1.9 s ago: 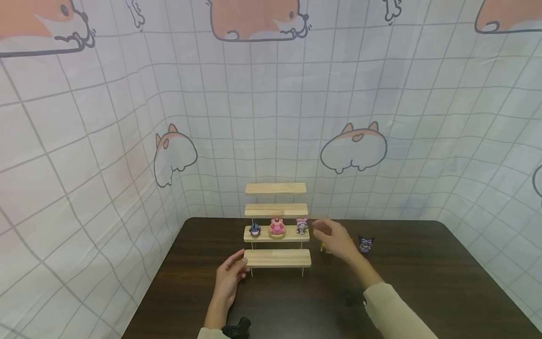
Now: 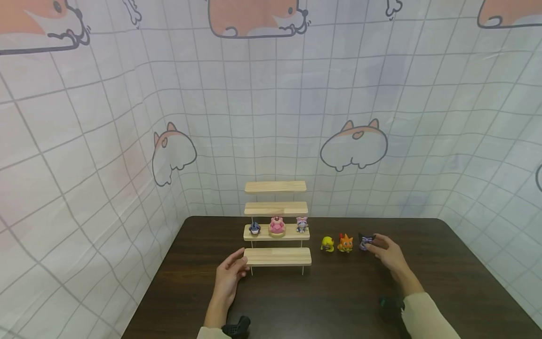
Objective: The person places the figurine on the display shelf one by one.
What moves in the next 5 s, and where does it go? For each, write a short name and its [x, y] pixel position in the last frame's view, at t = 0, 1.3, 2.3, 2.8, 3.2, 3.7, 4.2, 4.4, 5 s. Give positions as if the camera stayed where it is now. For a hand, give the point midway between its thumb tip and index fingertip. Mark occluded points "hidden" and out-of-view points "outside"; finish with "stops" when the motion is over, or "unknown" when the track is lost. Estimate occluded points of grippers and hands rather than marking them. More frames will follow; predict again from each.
purple figurine with black ears: [366, 242] [366, 242] [368, 245] [365, 244] [361, 244] [352, 245] [342, 246] [337, 246] [322, 246]
right hand: [366, 236] [360, 236] [361, 239] [358, 237] [353, 237] [345, 238] [336, 239] [331, 239] [316, 239]

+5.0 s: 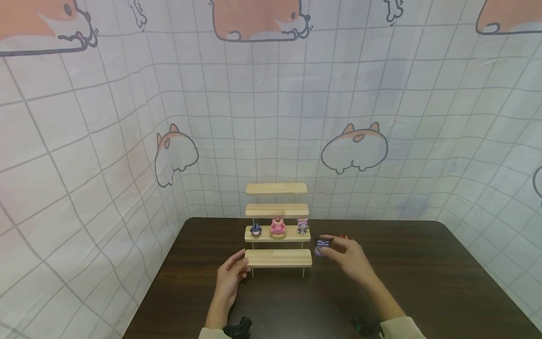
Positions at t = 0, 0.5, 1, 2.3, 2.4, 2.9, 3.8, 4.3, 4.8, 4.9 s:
purple figurine with black ears: [323, 247] [309, 247] [296, 249] [268, 250] [267, 250] [261, 252] stops
right hand: [317, 240] [305, 242] [292, 244] [265, 244] [264, 244] [259, 246] [263, 248] [296, 252] [335, 251] [341, 249]

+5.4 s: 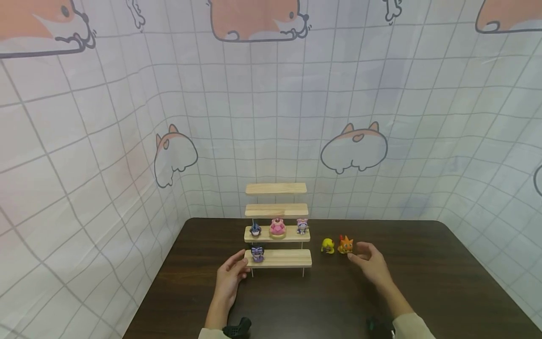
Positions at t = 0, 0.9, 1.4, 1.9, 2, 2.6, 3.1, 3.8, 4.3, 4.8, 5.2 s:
orange spiky figurine: [346, 245] [346, 244] [346, 244] [346, 245] [345, 245] [347, 243] [348, 243] [340, 245] [322, 247] [313, 246] [307, 250]
right hand: [348, 246] [343, 242] [343, 243] [344, 242] [344, 242] [345, 240] [346, 240] [338, 242] [320, 245] [312, 245] [305, 248]

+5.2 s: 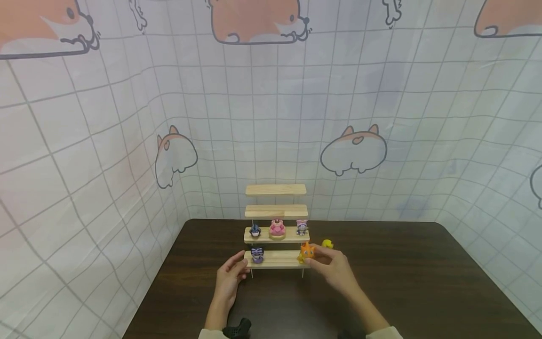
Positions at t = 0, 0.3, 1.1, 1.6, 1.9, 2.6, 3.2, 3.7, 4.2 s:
orange spiky figurine: [307, 251] [299, 254] [283, 252] [279, 253] stops
right hand: [305, 249] [297, 252] [281, 248] [278, 250] [278, 250] [277, 249] [291, 252] [321, 252] [332, 246]

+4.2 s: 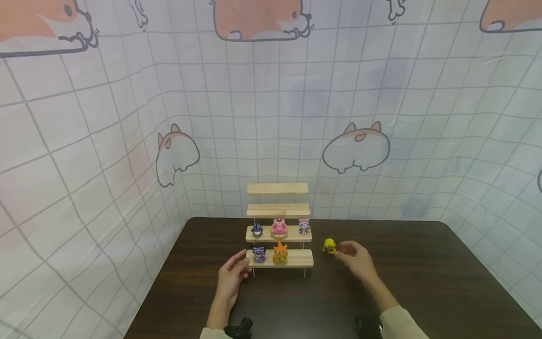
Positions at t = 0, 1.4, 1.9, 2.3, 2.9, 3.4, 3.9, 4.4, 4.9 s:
yellow figurine: [329, 246] [329, 245] [330, 244] [331, 245] [332, 245] [331, 246] [323, 245] [316, 247] [308, 250]
right hand: [335, 245] [326, 241] [328, 240] [328, 240] [329, 241] [328, 240] [321, 239] [312, 241] [306, 242]

